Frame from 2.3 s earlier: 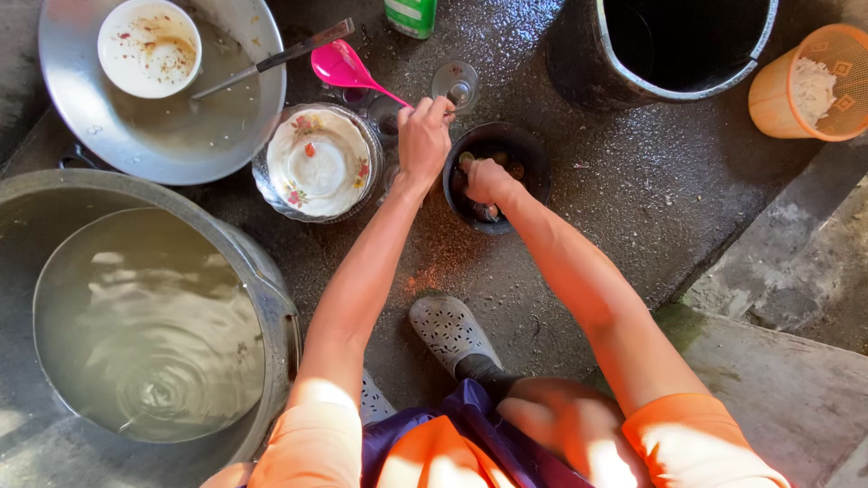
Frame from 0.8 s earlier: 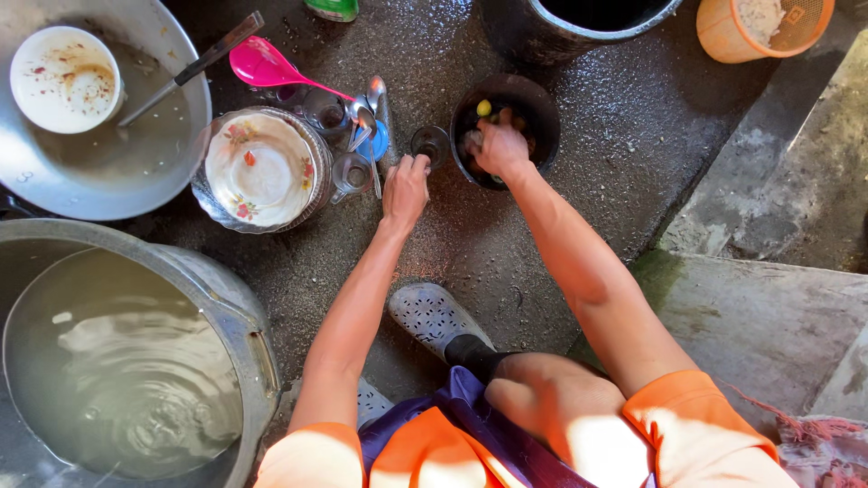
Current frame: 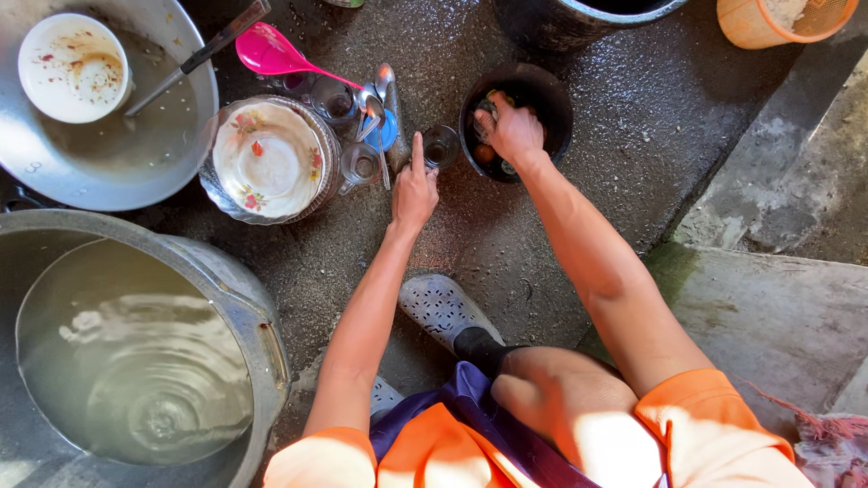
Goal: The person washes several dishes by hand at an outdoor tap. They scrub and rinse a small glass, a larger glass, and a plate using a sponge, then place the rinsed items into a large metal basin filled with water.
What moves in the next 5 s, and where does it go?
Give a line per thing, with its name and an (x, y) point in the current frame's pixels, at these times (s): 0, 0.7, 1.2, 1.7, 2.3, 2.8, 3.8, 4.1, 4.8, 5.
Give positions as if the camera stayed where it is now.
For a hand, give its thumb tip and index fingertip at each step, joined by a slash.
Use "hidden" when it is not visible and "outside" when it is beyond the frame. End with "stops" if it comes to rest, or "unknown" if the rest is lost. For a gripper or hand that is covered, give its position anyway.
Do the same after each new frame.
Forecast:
gray scrubbing cloth: (486, 117) (474, 126) (479, 114) (442, 148) (439, 151) (441, 155) (439, 160) (442, 160) (430, 154) (445, 150)
left hand: (433, 174)/(412, 133) (431, 174)/(413, 133) (432, 174)/(412, 139) (428, 175)/(417, 141) (429, 181)/(419, 147) (427, 184)/(422, 150) (425, 183)/(421, 149) (426, 184)/(423, 149) (425, 177)/(417, 145) (429, 179)/(429, 147)
right hand: (482, 116)/(493, 98) (475, 147)/(476, 107) (484, 117)/(482, 105) (450, 161)/(450, 132) (455, 186)/(425, 144) (450, 196)/(429, 153) (440, 204)/(436, 171) (444, 206)/(427, 165) (443, 168)/(429, 162) (445, 167)/(442, 163)

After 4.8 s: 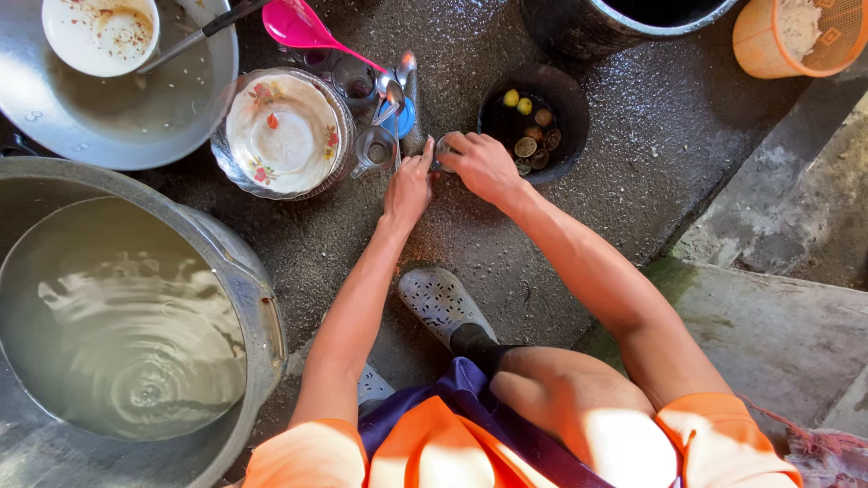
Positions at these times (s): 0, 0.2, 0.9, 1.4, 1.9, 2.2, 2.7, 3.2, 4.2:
gray scrubbing cloth: (445, 149) (458, 147) (452, 150) (450, 166) (448, 158) (454, 147) (446, 156) (450, 128) (456, 127)
left hand: (434, 172)/(430, 139) (438, 175)/(441, 143) (435, 175)/(432, 140) (430, 176)/(431, 142) (434, 177)/(431, 143) (433, 174)/(435, 142) (433, 174)/(426, 141) (446, 161)/(420, 143) (421, 143)/(440, 148)
right hand: (456, 164)/(442, 157) (456, 164)/(454, 160) (461, 190)/(443, 161) (465, 174)/(442, 169) (448, 167)/(446, 158) (451, 168)/(455, 164) (449, 167)/(443, 143) (455, 151)/(443, 142) (447, 159)/(448, 129)

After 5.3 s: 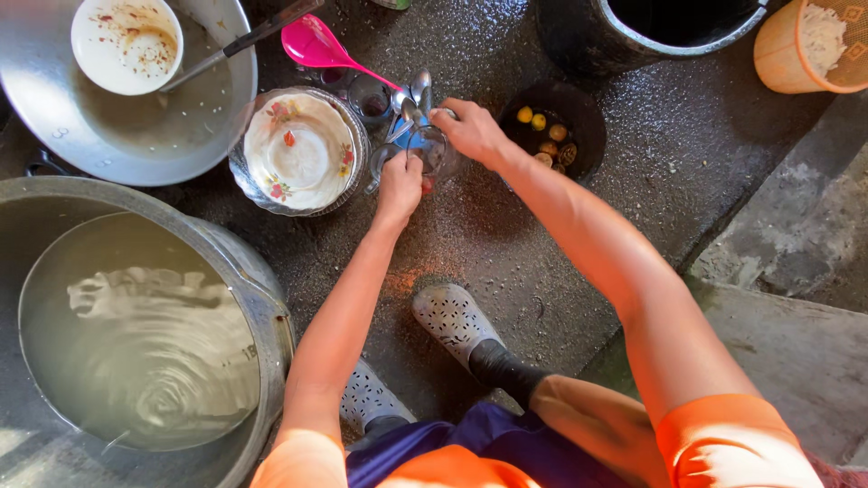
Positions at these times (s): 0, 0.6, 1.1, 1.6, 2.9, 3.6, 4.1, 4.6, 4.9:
clear glass mug: (430, 153) (434, 167) (437, 177) (424, 151) (431, 181) (412, 185) (430, 189) (430, 170) (416, 169)
gray scrubbing cloth: (443, 117) (444, 134) (446, 147) (437, 132) (431, 152) (420, 182) (438, 151) (453, 141) (424, 159)
left hand: (415, 157)/(425, 164) (419, 164)/(404, 129) (425, 166)/(403, 119) (414, 152)/(420, 138) (408, 175)/(419, 172) (398, 174)/(412, 180) (415, 175)/(400, 168) (408, 163)/(413, 157) (406, 170)/(416, 164)
right hand: (435, 114)/(440, 118) (445, 139)/(444, 141) (441, 149)/(437, 148) (451, 166)/(437, 128) (434, 148)/(432, 145) (419, 187)/(421, 163) (430, 160)/(432, 157) (446, 135)/(441, 129) (424, 174)/(425, 151)

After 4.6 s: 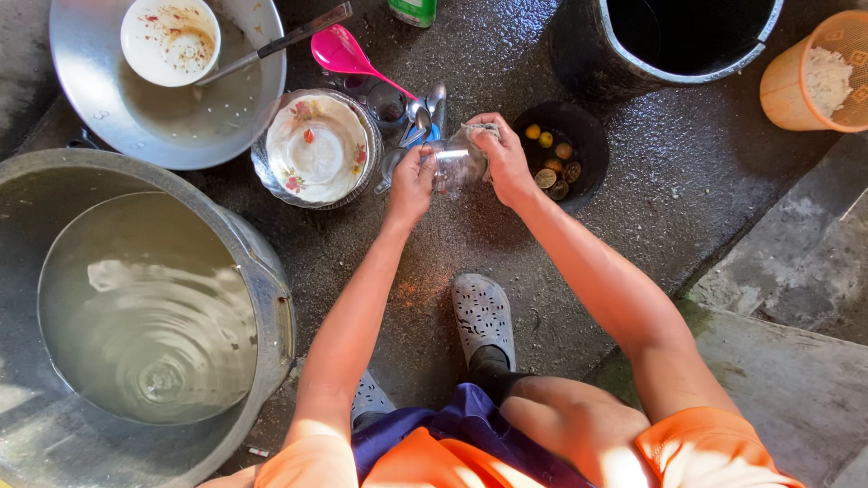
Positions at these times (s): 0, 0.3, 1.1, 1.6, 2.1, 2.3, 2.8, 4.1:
clear glass mug: (456, 164) (442, 163) (441, 168) (469, 176) (467, 167) (452, 151) (444, 159) (444, 166)
gray scrubbing cloth: (480, 136) (453, 147) (450, 151) (482, 145) (484, 147) (488, 138) (471, 143) (456, 166)
left hand: (435, 156)/(440, 150) (432, 163)/(443, 159) (437, 168)/(454, 166) (452, 168)/(449, 168) (449, 161)/(451, 141) (435, 154)/(437, 145) (428, 159)/(423, 137) (432, 168)/(426, 161)
right hand: (474, 130)/(469, 124) (452, 161)/(455, 139) (443, 173)/(447, 142) (473, 149)/(464, 147) (481, 131)/(472, 131) (484, 127)/(478, 129) (470, 148)/(468, 137) (457, 169)/(469, 138)

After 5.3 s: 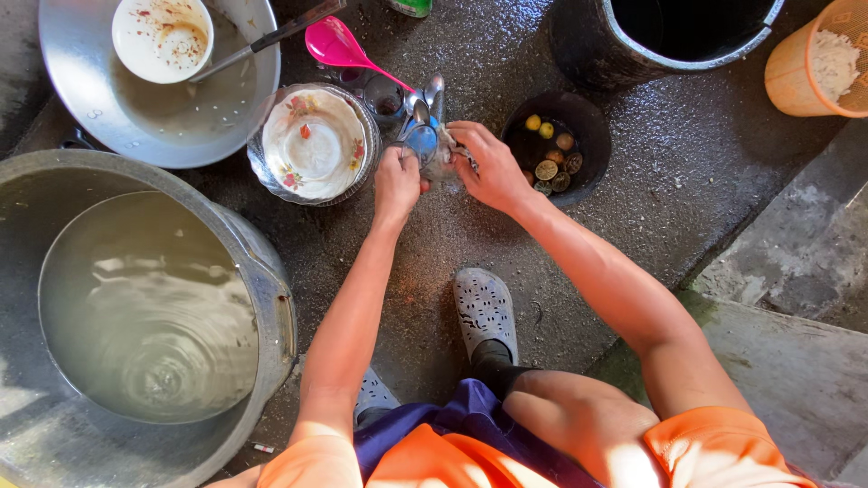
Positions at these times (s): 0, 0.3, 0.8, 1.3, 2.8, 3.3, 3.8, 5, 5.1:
clear glass mug: (429, 149) (426, 151) (474, 182) (470, 172) (454, 165) (471, 190) (432, 141) (382, 149) (353, 143)
gray scrubbing cloth: (454, 153) (438, 151) (466, 151) (472, 160) (467, 166) (468, 163) (467, 148) hidden hidden
left hand: (411, 154)/(412, 159) (411, 148)/(409, 150) (456, 172)/(448, 156) (441, 166)/(418, 120) (431, 162)/(432, 150) (452, 178)/(447, 135) (411, 142)/(410, 118) (340, 154)/(332, 146) (303, 160)/(298, 151)
right hand: (455, 158)/(450, 134) (445, 177)/(445, 160) (469, 150)/(458, 149) (469, 138)/(462, 142) (468, 145)/(459, 133) (469, 159)/(460, 167) (470, 126)/(461, 123) (361, 208)/(371, 137) (325, 207)/(333, 131)

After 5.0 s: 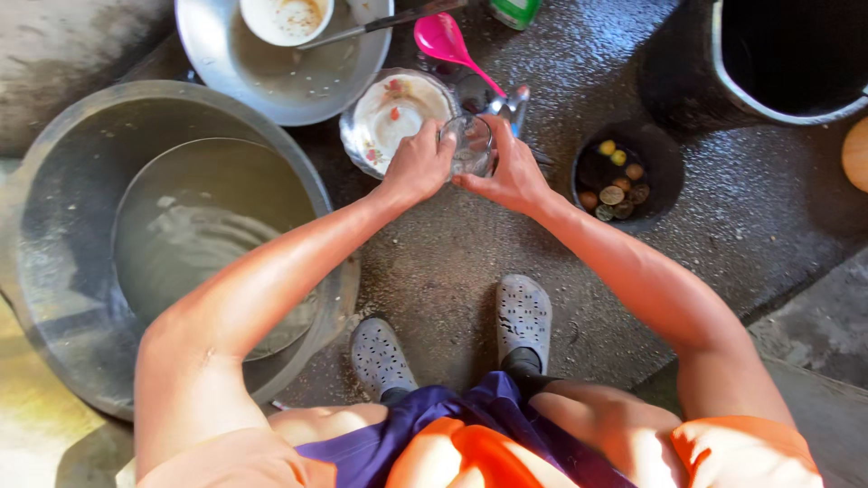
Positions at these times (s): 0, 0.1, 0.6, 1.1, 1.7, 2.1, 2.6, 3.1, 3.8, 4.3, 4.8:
clear glass mug: (468, 145) (446, 133) (305, 137) (271, 186) (285, 195) (270, 196) (251, 196) stops
gray scrubbing cloth: hidden hidden (515, 181) (515, 181) (515, 181) (515, 181) (515, 181) (515, 181) (515, 181) (533, 156) (535, 148)
small clear glass mug: (477, 163) (477, 163) (477, 163) (477, 163) (477, 163) (477, 163) (477, 163) hidden hidden (485, 157) (491, 179)
left hand: (451, 132)/(442, 125) (421, 128)/(415, 122) (224, 163)/(223, 151) (202, 197)/(204, 186) (242, 209)/(241, 201) (253, 208)/(240, 191) (256, 181)/(232, 151) (384, 154)/(371, 129) (487, 156)/(467, 147) (485, 176)/(486, 172) (484, 198)/(492, 192)
right hand: (459, 184)/(482, 122) (431, 174)/(456, 108) (268, 190)/(268, 109) (245, 221)/(244, 186) (265, 199)/(278, 193) (250, 201)/(250, 186) (284, 178)/(264, 145) (410, 149)/(409, 126) (519, 168)/(521, 153) (520, 183)/(527, 163) (538, 151)/(545, 135)

